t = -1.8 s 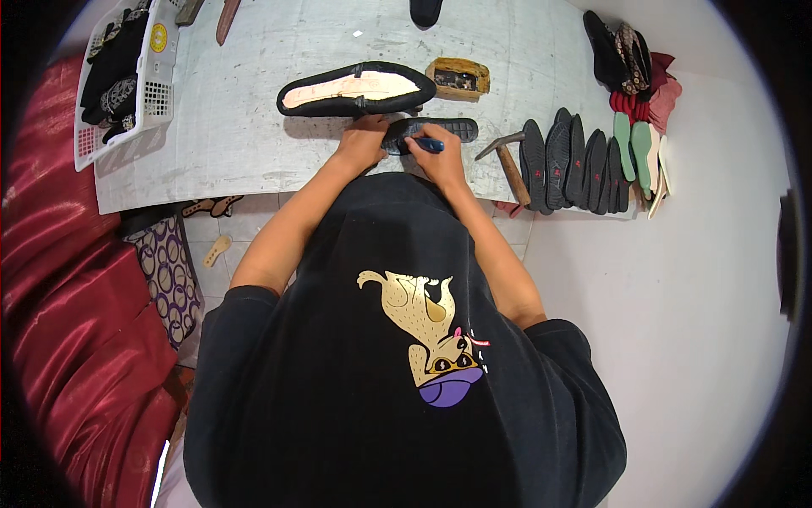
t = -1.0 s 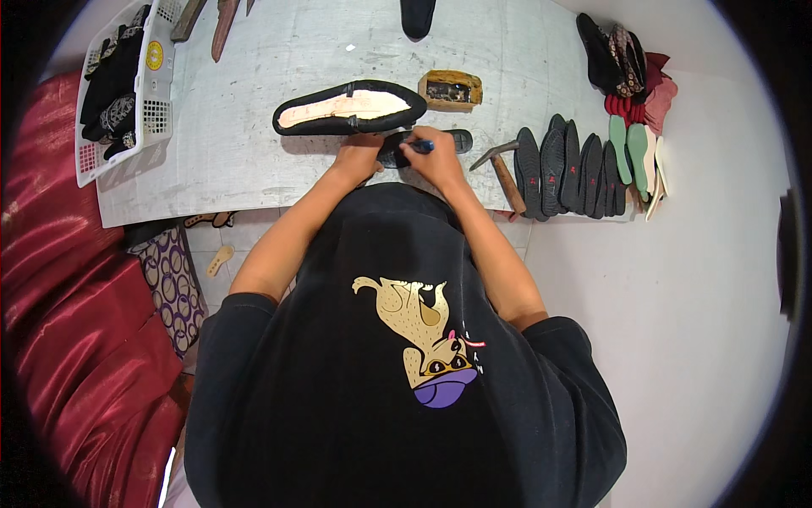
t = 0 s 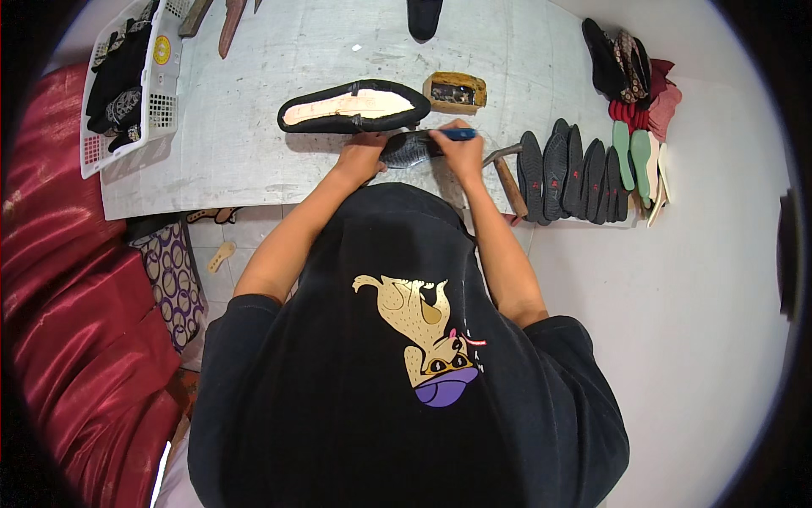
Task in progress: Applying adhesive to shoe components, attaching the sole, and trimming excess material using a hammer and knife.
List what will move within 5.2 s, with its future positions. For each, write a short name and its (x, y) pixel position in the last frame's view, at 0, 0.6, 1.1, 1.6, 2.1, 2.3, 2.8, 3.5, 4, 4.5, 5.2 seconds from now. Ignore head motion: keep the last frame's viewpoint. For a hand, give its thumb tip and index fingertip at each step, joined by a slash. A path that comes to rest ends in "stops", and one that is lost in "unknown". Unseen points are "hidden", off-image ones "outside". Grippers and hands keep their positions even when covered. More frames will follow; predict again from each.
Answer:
blue-handled glue brush: (453, 135) (432, 136) (436, 160) (436, 141) (429, 145) (436, 156) (418, 166) (445, 136) (445, 146) (500, 145) (491, 106)
black rubber sole: (414, 147) (407, 148) (412, 145) (407, 147) (409, 148) (411, 146) (406, 147) (412, 148) (410, 148) (435, 149) (434, 148)
left hand: (385, 167)/(385, 140) (385, 164)/(387, 137) (383, 162)/(388, 140) (381, 152)/(387, 142) (382, 148)/(389, 143) (380, 148)/(386, 142) (381, 151)/(387, 144) (384, 150)/(389, 142) (382, 149)/(388, 144) (417, 171)/(423, 136) (408, 148)/(400, 122)
right hand: (433, 132)/(442, 134) (416, 133)/(427, 134) (422, 153)/(433, 154) (421, 136)/(430, 138) (416, 136)/(427, 133) (421, 149)/(433, 147) (415, 154)/(419, 148) (427, 143)/(436, 145) (426, 136)/(433, 143) (489, 133)/(487, 130) (469, 144)/(479, 118)

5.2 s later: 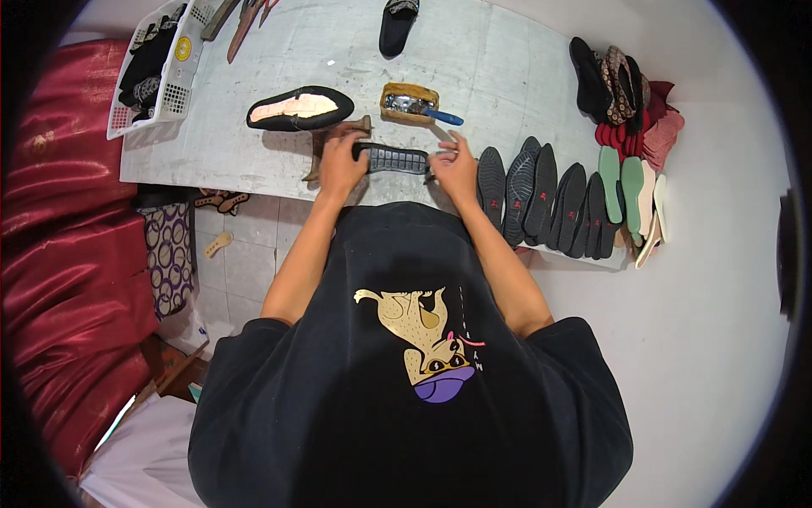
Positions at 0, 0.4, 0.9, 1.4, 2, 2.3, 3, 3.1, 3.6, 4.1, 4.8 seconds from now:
black rubber sole: (391, 159) (381, 158) (383, 168) (287, 161) (234, 132) (237, 118) (269, 108) (278, 108) (319, 109) (309, 113) (314, 115)
left hand: (366, 156)/(360, 131) (340, 175)/(340, 144) (347, 180)/(344, 149) (243, 181)/(259, 124) (254, 152)/(255, 116) (274, 150)/(268, 110) (261, 146)/(268, 78) (264, 140)/(274, 75) (296, 134)/(305, 84) (277, 135)/(278, 92) (271, 137)/(275, 108)
right hand: (427, 157)/(443, 134) (422, 175)/(423, 144) (423, 189)/(428, 160) (358, 201)/(364, 158) (287, 181)/(295, 138) (271, 160)/(292, 95) (281, 127)/(313, 75) (295, 130)/(320, 82) (352, 134)/(368, 95) (352, 135)/(368, 102) (353, 135)/(367, 103)

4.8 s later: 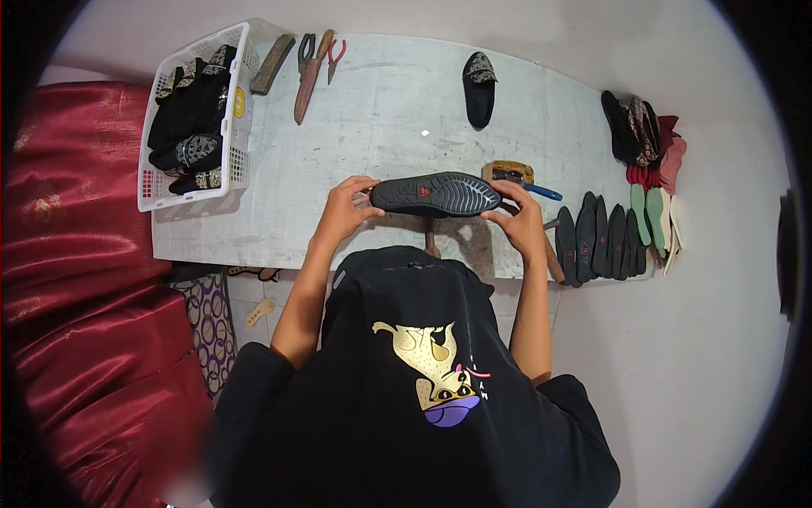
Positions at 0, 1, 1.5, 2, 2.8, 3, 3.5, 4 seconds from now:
black shoe upper on a last: (435, 213) hidden hidden hidden hidden hidden (457, 211) (453, 214)
left hand: (382, 214)/(381, 183) (434, 206)/(431, 174) (431, 207)/(427, 182) (439, 206)/(431, 179) (472, 156)/(457, 167) (466, 154)/(451, 172) (454, 152)/(438, 170) (455, 152)/(440, 168)
right hand: (483, 216)/(492, 185) (429, 214)/(456, 167) (430, 207)/(459, 174) (441, 189)/(460, 167) (473, 166)/(482, 181) (481, 168)/(480, 180) (472, 173)/(464, 190) (471, 173)/(463, 190)

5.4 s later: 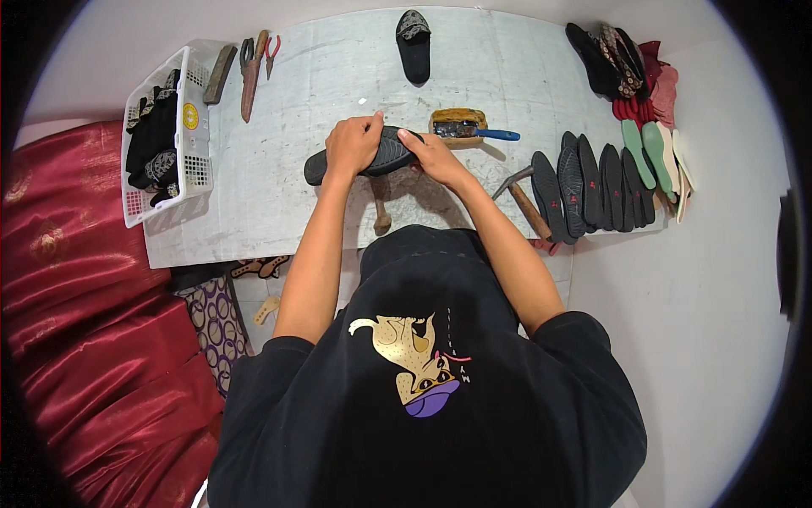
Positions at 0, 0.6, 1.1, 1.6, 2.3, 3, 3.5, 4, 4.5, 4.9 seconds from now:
black rubber sole: (377, 152) (375, 154) (370, 157) (365, 156) (375, 154) (372, 156) (379, 175) (377, 182) (384, 171) (384, 173)
black shoe upper on a last: (377, 171) (374, 173) (374, 172) (373, 171) (375, 167) (373, 169) (382, 184) (381, 189) (385, 189) (388, 189)
rusty iron cobbler's anvil: (381, 203) (381, 203) (381, 203) (381, 203) (401, 187) (399, 186) (402, 209) (400, 215) stops
wooden-handled hammer: (524, 202) (524, 202) (517, 193) (501, 204) (444, 141) (419, 142) (442, 181) (441, 158) (452, 147) (453, 147)
left hand: (381, 114)/(374, 132) (382, 114)/(375, 127) (402, 129)/(389, 130) (430, 135)/(402, 144) (380, 96)/(372, 121) (382, 95)/(375, 119) (418, 122)/(409, 134) (415, 122)/(405, 142) (411, 178)/(400, 133) (412, 177)/(399, 136)
right hand: (398, 131)/(400, 158) (410, 140)/(407, 162) (514, 207)/(521, 190) (499, 214)/(499, 198) (435, 130)/(436, 129) (408, 130)/(411, 117) (417, 175)/(423, 152) (423, 141)/(433, 127) (417, 139)/(429, 124) (417, 136)/(427, 119)

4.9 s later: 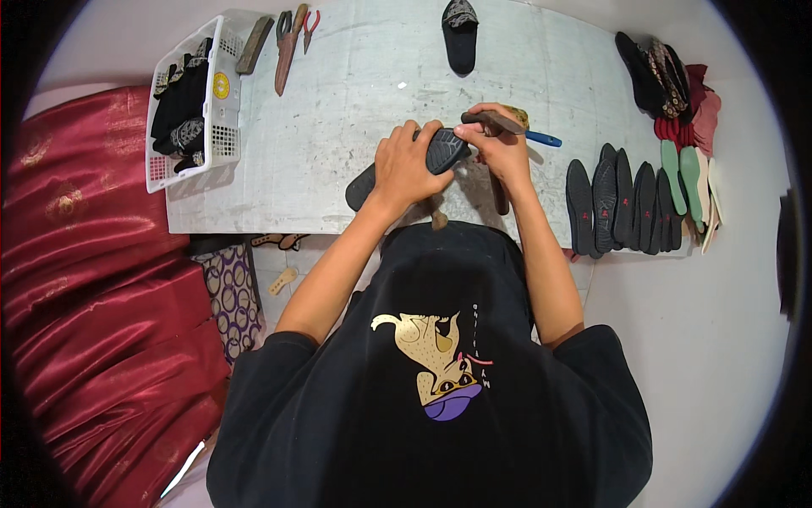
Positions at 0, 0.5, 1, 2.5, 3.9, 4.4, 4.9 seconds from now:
wooden-handled hammer: (494, 146) (494, 147) (505, 168) (491, 179) (474, 184) stops
left hand: (447, 170)/(438, 126) (452, 124)/(441, 135) (460, 122)/(452, 132) stops
right hand: (457, 129)/(470, 113) (462, 128)/(472, 115) (481, 138)/(489, 136) (465, 159)/(468, 147) (453, 169)/(462, 152) stops

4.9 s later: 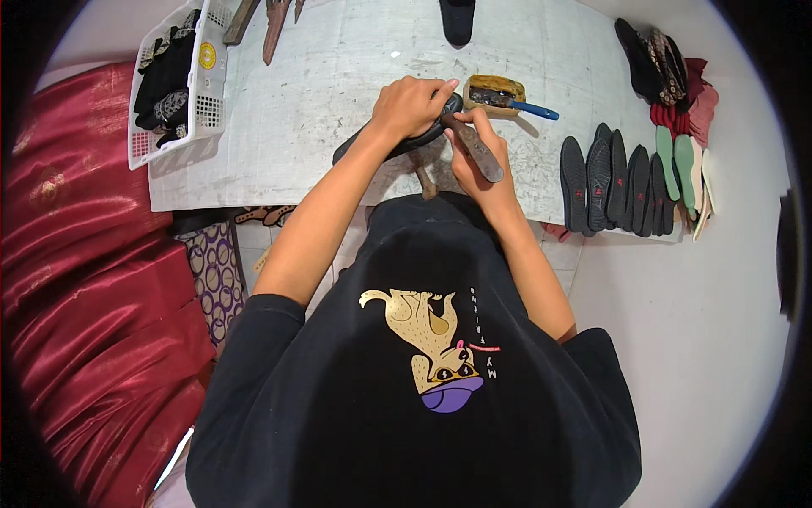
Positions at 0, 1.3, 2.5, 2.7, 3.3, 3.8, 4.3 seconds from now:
wooden-handled hammer: (475, 150) (465, 164) (447, 177) (455, 176) (442, 169) (425, 178) (426, 175)
left hand: (456, 85)/(445, 92) (458, 97)/(461, 96) (467, 103)/(448, 100) stops
right hand: (451, 132)/(460, 120) (452, 132)/(461, 127) (442, 148)/(454, 146) (444, 148)/(454, 147) (437, 143)/(452, 140) (422, 149)/(436, 145) (426, 147)/(439, 144)

